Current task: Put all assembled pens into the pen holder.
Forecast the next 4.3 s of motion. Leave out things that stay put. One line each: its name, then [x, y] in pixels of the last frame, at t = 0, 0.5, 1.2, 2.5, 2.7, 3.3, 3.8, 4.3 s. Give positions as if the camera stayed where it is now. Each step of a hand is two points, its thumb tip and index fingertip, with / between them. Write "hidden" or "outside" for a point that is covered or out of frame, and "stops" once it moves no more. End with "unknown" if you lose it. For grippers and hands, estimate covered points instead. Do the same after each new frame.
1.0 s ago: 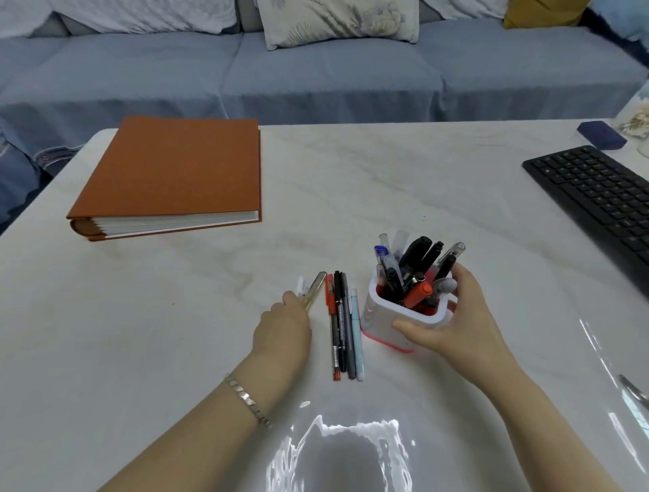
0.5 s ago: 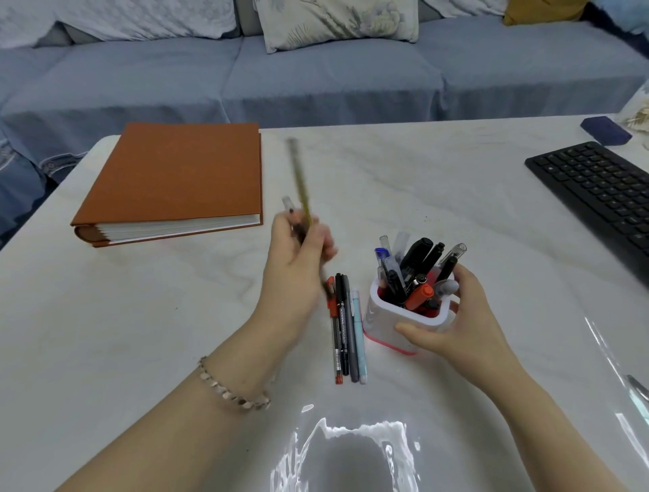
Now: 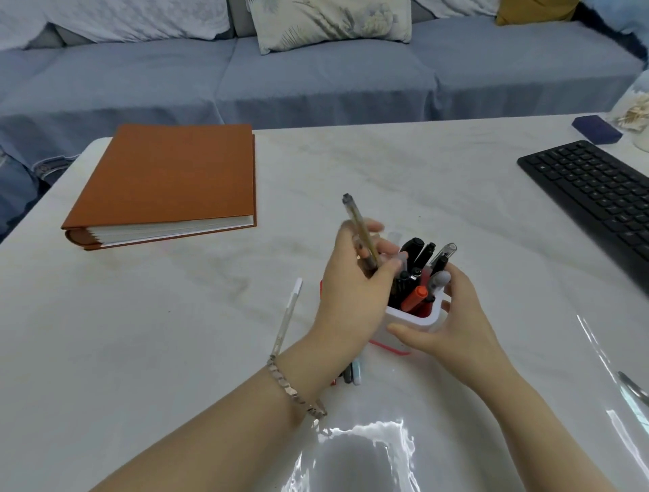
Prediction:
bunch of yellowish and clear pens: [362, 235] [373, 252] [389, 276] hidden hidden hidden hidden hidden
red pen and white pen pair: [287, 320] [287, 320] [287, 320] [379, 253] [377, 255] [388, 283] stops
bunch of black and gray pens: [349, 374] [349, 374] [349, 374] [349, 374] [349, 374] [349, 374] [322, 291] [306, 245]
left hand: [400, 252]/[394, 224] [388, 252]/[397, 212] [322, 270]/[312, 237] [392, 252]/[406, 206] [385, 251]/[400, 223] [368, 248]/[378, 223] [316, 314]/[310, 302] [330, 250]/[336, 233]

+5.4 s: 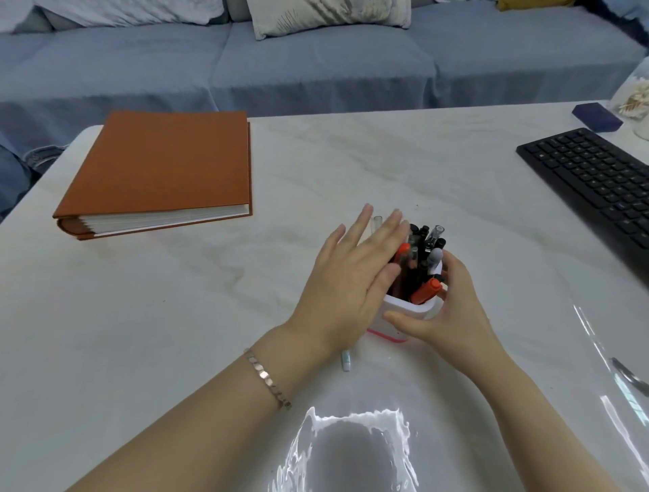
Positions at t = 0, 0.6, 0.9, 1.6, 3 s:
white pen holder with red base: [400, 310] [394, 307] [393, 307] [398, 308] [243, 228]
light blue pen: [347, 359] [333, 303] [275, 232] [368, 264] [215, 202]
left hand: [394, 260]/[408, 217] [323, 312]/[318, 303] [292, 240]/[289, 231] [378, 269]/[399, 219] [218, 216]/[225, 194]
right hand: [385, 316]/[418, 247] [387, 315]/[421, 249] [387, 314]/[422, 248] [385, 316]/[417, 246] [254, 233]/[257, 190]

